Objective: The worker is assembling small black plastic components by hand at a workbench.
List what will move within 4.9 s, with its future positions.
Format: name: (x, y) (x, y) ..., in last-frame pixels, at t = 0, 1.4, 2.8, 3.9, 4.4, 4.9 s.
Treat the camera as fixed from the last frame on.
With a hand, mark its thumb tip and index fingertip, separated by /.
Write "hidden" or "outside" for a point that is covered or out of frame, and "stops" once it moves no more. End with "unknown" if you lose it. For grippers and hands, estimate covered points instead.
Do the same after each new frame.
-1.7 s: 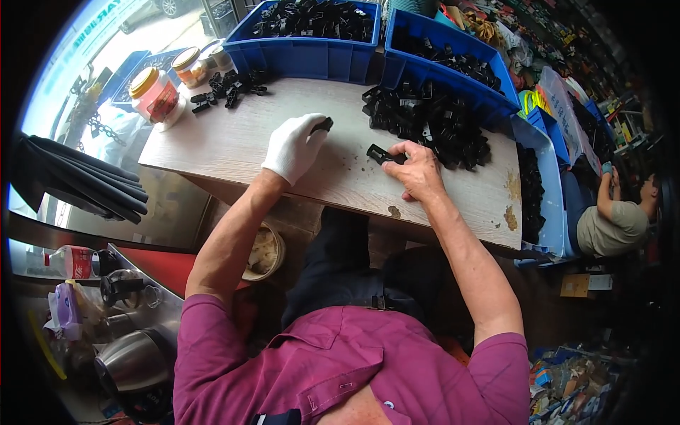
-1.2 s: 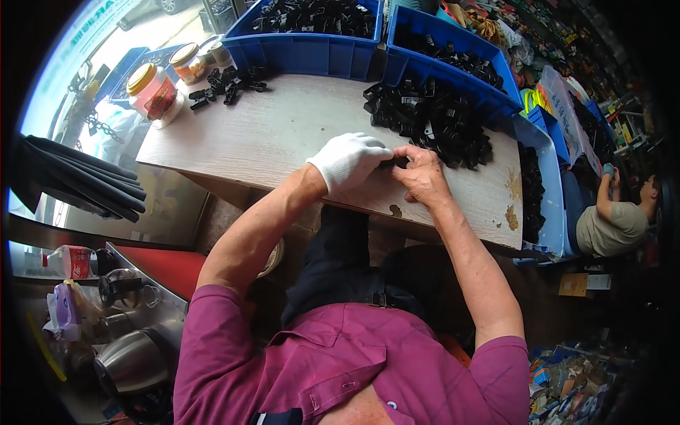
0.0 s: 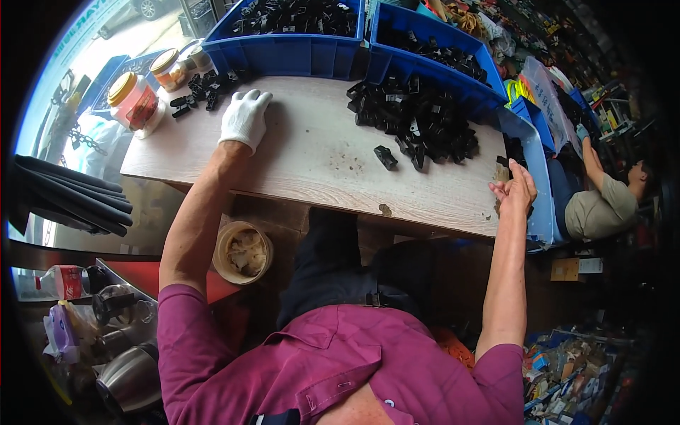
small black plastic insert: hidden hidden hidden (289, 114) (344, 140) (406, 169)
black plastic clip shell: hidden hidden hidden (416, 162) (406, 173) (411, 174)
left hand: (259, 107)/(268, 96) (370, 153)/(377, 139) (347, 153)/(353, 137) (283, 120)/(284, 111) (340, 149)/(342, 131) (396, 169)/(409, 162)
right hand: (507, 157)/(507, 161) (374, 166)/(378, 155) (376, 175)/(379, 163) (415, 156)/(418, 162) (413, 175)/(422, 170) (411, 184)/(411, 172)

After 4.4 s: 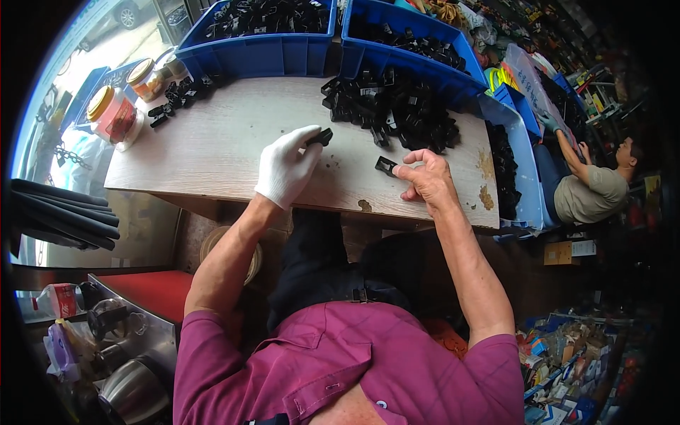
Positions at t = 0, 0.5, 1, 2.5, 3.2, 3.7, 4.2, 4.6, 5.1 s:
small black plastic insert: (321, 137) (387, 163) hidden hidden hidden hidden hidden hidden hidden
black plastic clip shell: (387, 167) (392, 167) (396, 168) (475, 149) hidden hidden hidden hidden hidden
small black plastic insert: hidden hidden hidden (249, 118) (277, 121) (288, 116) (282, 113) (276, 112) (371, 155)
black plastic clip shell: hidden hidden hidden (380, 138) (380, 138) (383, 136) (382, 146) (378, 150) (378, 156)
left hand: (318, 146)/(318, 128) (376, 164)/(389, 156) (372, 186)/(386, 166) (244, 121)/(247, 111) (268, 109)/(271, 107) (280, 117)/(272, 122) (281, 117)/(278, 109) (273, 113)/(271, 107) (359, 153)/(371, 146)
right hand: (394, 169)/(403, 163) (393, 178)/(392, 166) (394, 179)/(391, 165) (475, 155)/(477, 157) (391, 149)/(400, 148) (378, 144)/(390, 139) (383, 154)/(389, 151) (379, 158)/(384, 154) (375, 163)/(375, 155)

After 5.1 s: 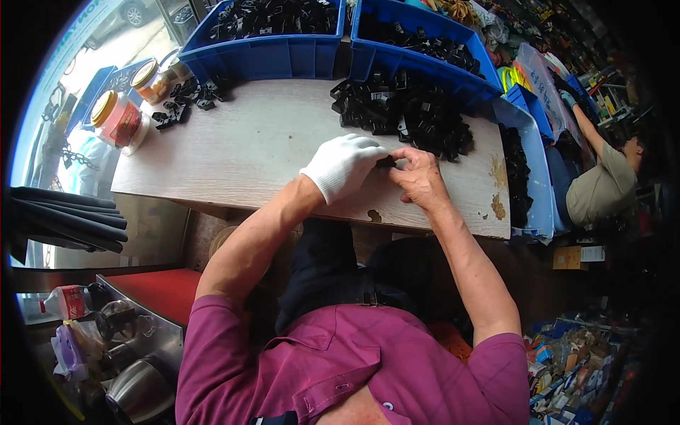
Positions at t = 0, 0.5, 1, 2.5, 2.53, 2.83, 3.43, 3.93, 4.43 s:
small black plastic insert: hidden hidden hidden (244, 120) (245, 122) (273, 137) (336, 152) (375, 162) (381, 168)
black plastic clip shell: hidden hidden hidden (414, 151) (414, 151) (417, 153) (402, 166) (382, 175) (384, 172)
left hand: (370, 160)/(383, 152) (376, 169)/(391, 159) (341, 144)/(355, 126) (247, 122)/(242, 116) (248, 123)/(243, 117) (279, 138)/(268, 135) (332, 159)/(331, 151) (372, 168)/(372, 152) (374, 173)/(381, 161)
right hand: (386, 170)/(387, 161) (393, 173)/(389, 161) (390, 172)/(395, 164) (421, 157)/(426, 158) (421, 157)/(426, 158) (418, 160)/(425, 163) (409, 169)/(414, 172) (392, 182)/(393, 173) (386, 183)/(382, 161)

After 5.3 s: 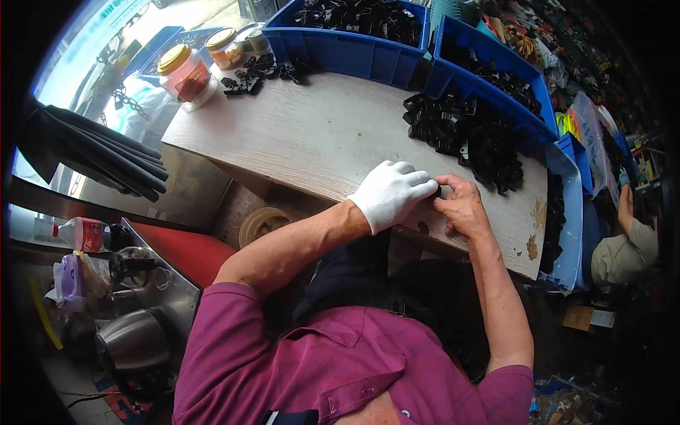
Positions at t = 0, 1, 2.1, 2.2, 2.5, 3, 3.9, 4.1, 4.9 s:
black plastic clip shell: (438, 191) (463, 190) hidden hidden hidden hidden hidden hidden hidden
bunch of small black plastic inserts: (261, 74) (261, 74) (261, 74) (261, 74) (282, 71) (289, 75) (314, 93) stops
small black plastic insert: hidden hidden hidden hidden hidden (237, 113) (245, 112) (247, 112) (288, 126)
left hand: (417, 200)/(431, 186) (417, 191)/(419, 181) (287, 78)/(267, 62) (275, 70)/(253, 58) (275, 63)/(263, 54) (292, 81)/(284, 81) (244, 108)/(244, 100) (248, 112)/(239, 101) (284, 132)/(284, 123)
right hand: (433, 200)/(431, 185) (460, 197)/(465, 191) (520, 196)/(517, 200) (519, 196)/(517, 200) (519, 199)/(517, 203) (520, 199)/(518, 203) (514, 195)/(513, 199) (511, 195)/(511, 199) (476, 184)/(483, 184)

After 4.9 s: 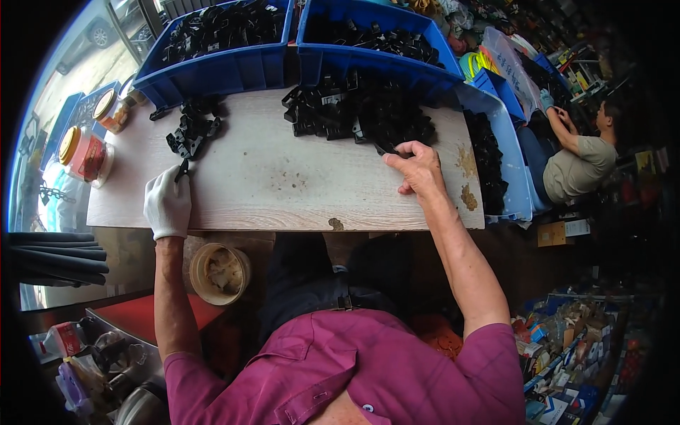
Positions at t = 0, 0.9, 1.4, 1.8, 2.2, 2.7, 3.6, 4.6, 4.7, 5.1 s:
small black plastic insert: (183, 169) (268, 172) (309, 168) (315, 165) (336, 166) (349, 159) hidden hidden hidden hidden
black plastic clip shell: (387, 150) (384, 164) (356, 168) (359, 167) (346, 175) (357, 167) (354, 168) (464, 146) (469, 153) hidden
small black plastic insert: hidden hidden hidden hidden hidden hidden hidden (230, 143) (237, 148) (237, 154)
left hand: (181, 177)/(178, 168) (263, 183)/(261, 167) (306, 178)/(304, 161) (312, 174)/(309, 157) (326, 175)/(326, 159) (343, 164)/(343, 153) (339, 175)/(344, 165) (223, 144)/(224, 142) (229, 143)/(231, 141) (220, 150)/(241, 137)
right hand: (385, 155)/(394, 152) (387, 162)/(396, 169) (356, 182)/(374, 185) (363, 175)/(371, 155) (353, 178)/(366, 165) (351, 177)/(354, 181) (354, 176)/(352, 162) (460, 150)/(462, 152) (465, 149)/(467, 150) (393, 157)/(398, 148)

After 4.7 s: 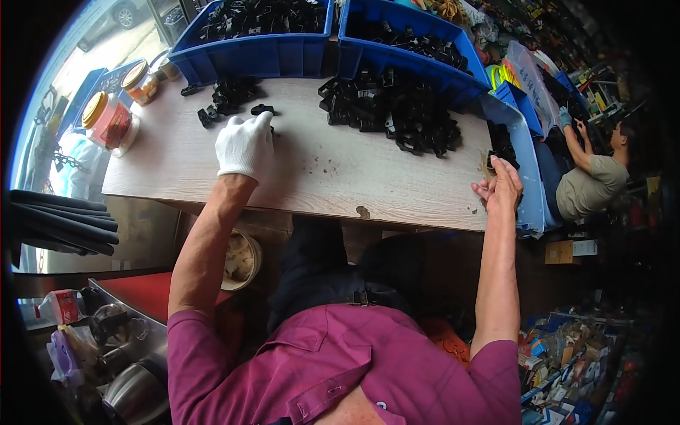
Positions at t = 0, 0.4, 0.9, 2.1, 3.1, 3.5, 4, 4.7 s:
small black plastic insert: (271, 130) (271, 136) (297, 135) (390, 159) hidden hidden hidden hidden
black plastic clip shell: hidden hidden (404, 148) (396, 162) (398, 169) (446, 156) hidden hidden
small black plastic insert: hidden hidden hidden (252, 145) (252, 145) (252, 145) (273, 139) (342, 159)
left hand: (264, 124)/(265, 122) (255, 130)/(277, 119) (285, 139)/(290, 128) (376, 162)/(382, 152) (376, 181)/(391, 163) (240, 143)/(255, 123) (266, 143)/(264, 131) (332, 164)/(338, 150)
right hand: (489, 155)/(490, 157) (423, 155)/(427, 148) (404, 155)/(409, 157) (390, 165)/(395, 155) (390, 176)/(389, 164) (447, 160)/(451, 158) (439, 148)/(444, 146) (421, 156)/(425, 154)

